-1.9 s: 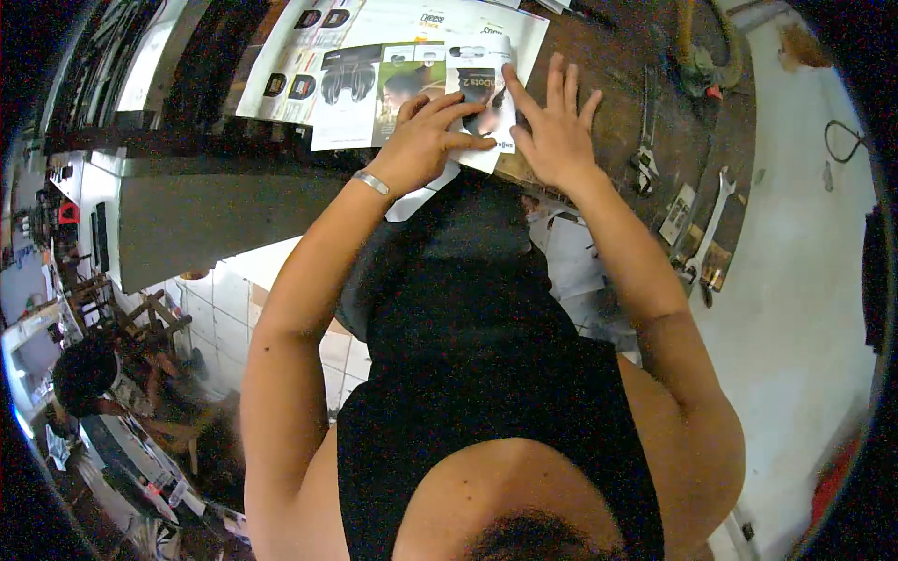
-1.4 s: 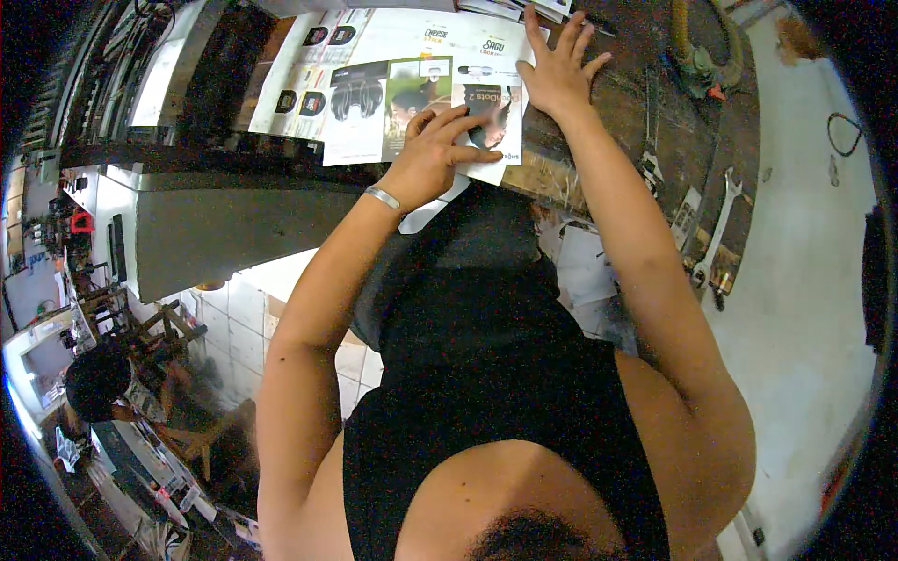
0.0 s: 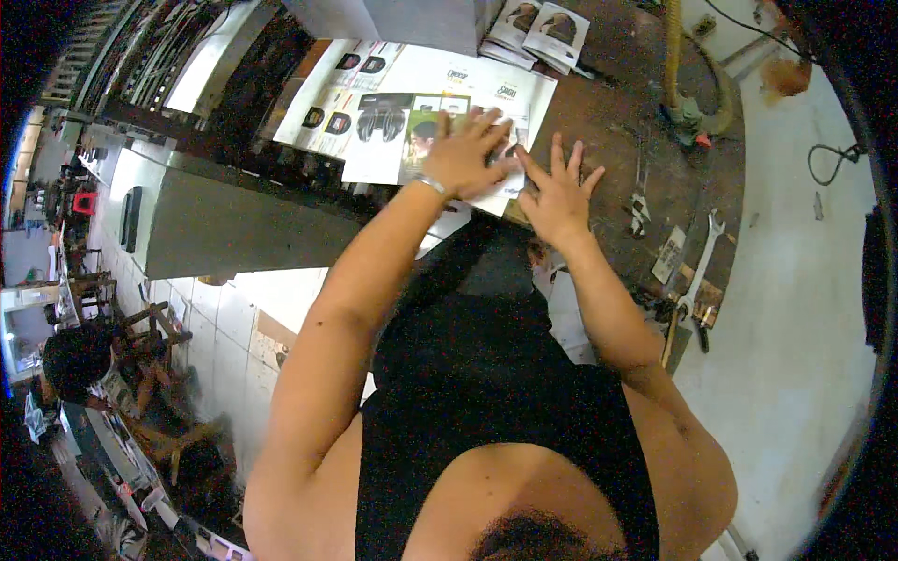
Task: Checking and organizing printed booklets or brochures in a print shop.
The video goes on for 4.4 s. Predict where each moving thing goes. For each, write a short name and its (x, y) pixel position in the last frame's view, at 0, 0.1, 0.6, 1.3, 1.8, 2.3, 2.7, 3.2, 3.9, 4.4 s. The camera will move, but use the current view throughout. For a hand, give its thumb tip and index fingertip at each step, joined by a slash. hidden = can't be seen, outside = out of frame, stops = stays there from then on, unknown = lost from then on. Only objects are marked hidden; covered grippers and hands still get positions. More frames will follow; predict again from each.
glossy folded headphone brochure: (436, 140) (436, 141) (424, 140) (444, 107) (476, 123) (492, 135) (531, 131) (487, 125) (463, 113) (444, 122)
left hand: (515, 161)/(504, 117) (480, 129)/(456, 91) (531, 177)/(506, 145) (407, 129)/(399, 108) (420, 160)/(385, 147) (438, 164)/(420, 141) (454, 164)/(451, 142) (462, 174)/(457, 158) (445, 162)/(436, 149) (417, 151)/(368, 121)
right hand: (520, 191)/(521, 147) (517, 188)/(520, 146) (515, 196)/(515, 146) (540, 198)/(548, 171) (540, 177)/(541, 149) (506, 211)/(497, 200) (557, 158)/(569, 145) (533, 158)/(524, 128) (507, 139)/(504, 121) (498, 150)/(486, 132)

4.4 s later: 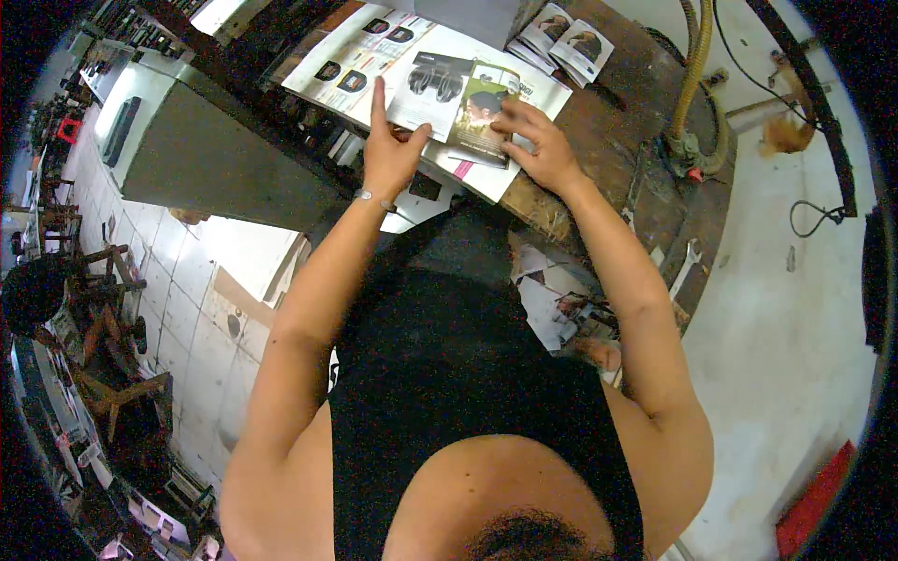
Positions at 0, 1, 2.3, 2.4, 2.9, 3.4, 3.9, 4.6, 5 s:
left hand: (427, 126)/(384, 87) (441, 153)/(432, 135) (443, 153)/(434, 135) stops
right hand: (504, 143)/(497, 124) (506, 155)/(493, 128) (512, 158)/(496, 130) (513, 158)/(496, 130) (512, 159)/(495, 129) (510, 158)/(495, 130) (512, 158)/(495, 129) (502, 149)/(489, 110) (501, 148)/(486, 105)

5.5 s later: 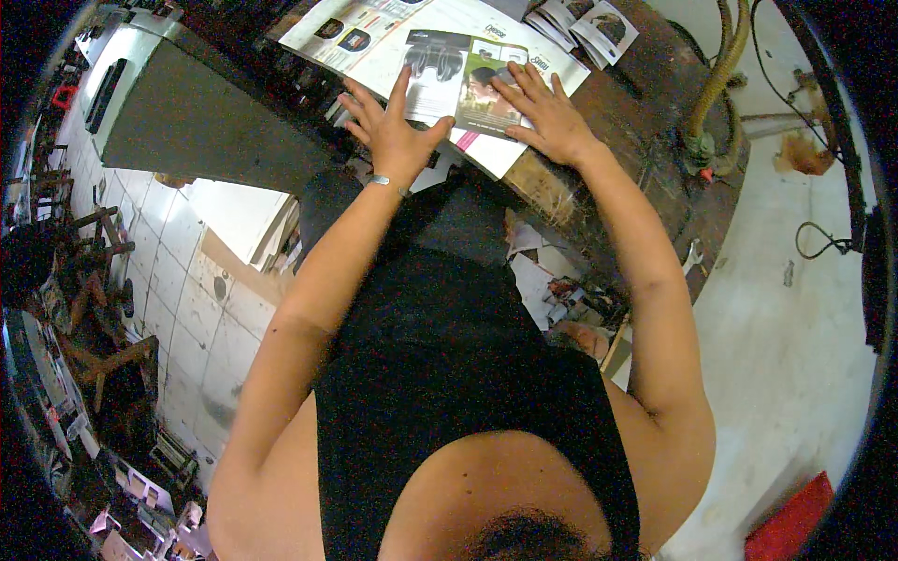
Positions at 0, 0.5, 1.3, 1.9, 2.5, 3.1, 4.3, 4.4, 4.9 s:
left hand: (449, 117)/(412, 67) (449, 119)/(461, 103) (453, 113)/(457, 106) (455, 121)/(473, 116) (458, 121)/(493, 123) (456, 117)/(499, 125) (451, 120)/(501, 121) (451, 115)/(501, 120) (455, 121)/(480, 92)

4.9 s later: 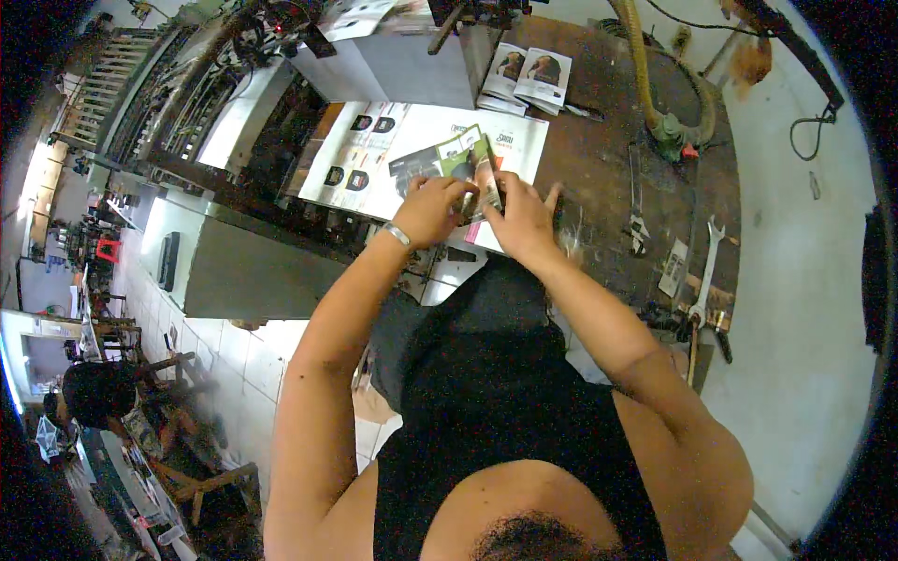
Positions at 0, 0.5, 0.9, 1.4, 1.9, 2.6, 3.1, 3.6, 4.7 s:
glossy folded headphone brochure: (446, 174) (437, 189) (447, 246) (448, 247) (445, 256) (477, 186) (519, 179) (491, 184) (488, 190)
left hand: (462, 217)/(471, 185) (467, 220)/(475, 197) (446, 223)/(461, 188) (447, 219)/(457, 192) (450, 227)/(462, 194) (449, 176)/(432, 169) (470, 211)/(471, 184) (471, 226)/(464, 176) (475, 219)/(446, 150)
right hand: (486, 200)/(502, 174) (494, 208)/(493, 172) (493, 223)/(477, 188) (488, 229)/(492, 169) (490, 221)/(508, 161) (566, 168)/(529, 150) (546, 161)/(551, 138) (509, 192)/(497, 156) (503, 209)/(487, 165)

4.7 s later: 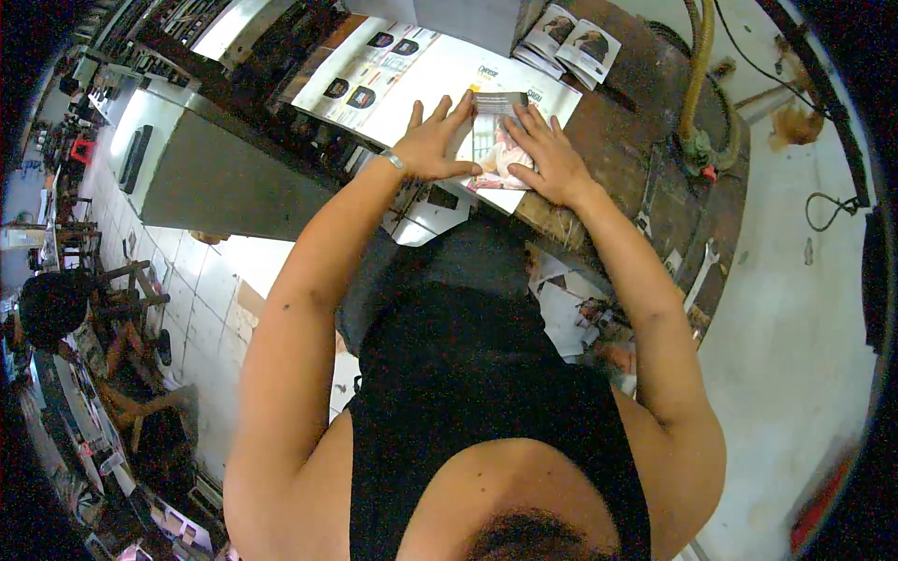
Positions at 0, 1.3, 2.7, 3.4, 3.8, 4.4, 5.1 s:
left hand: (478, 168)/(465, 90) (475, 172)/(483, 119) unknown
right hand: (510, 165)/(506, 116) (511, 165)/(506, 116) (525, 180)/(500, 135) (527, 181)/(502, 133) unknown

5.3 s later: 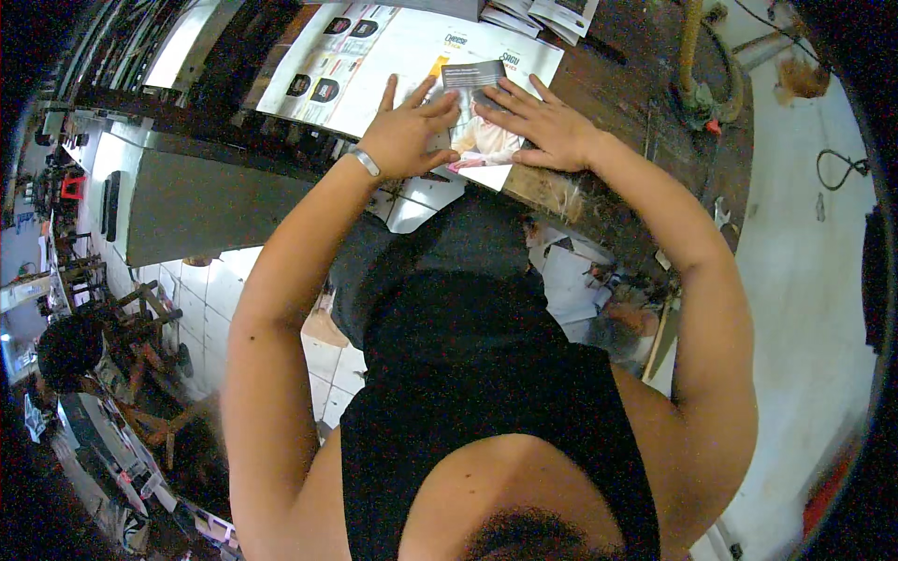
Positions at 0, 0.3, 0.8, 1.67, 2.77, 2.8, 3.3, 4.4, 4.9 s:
glossy folded headphone brochure: (480, 115) (478, 114) (481, 114) (483, 116) (482, 112) (481, 111) (470, 111) outside outside
left hand: (452, 153)/(465, 110) (458, 156)/(476, 135) (459, 156)/(497, 140) (470, 158)/(510, 134) (466, 148)/(492, 119) (460, 147)/(484, 123) (466, 130)/(466, 126) (491, 208)/(489, 138) (496, 203)/(492, 135)

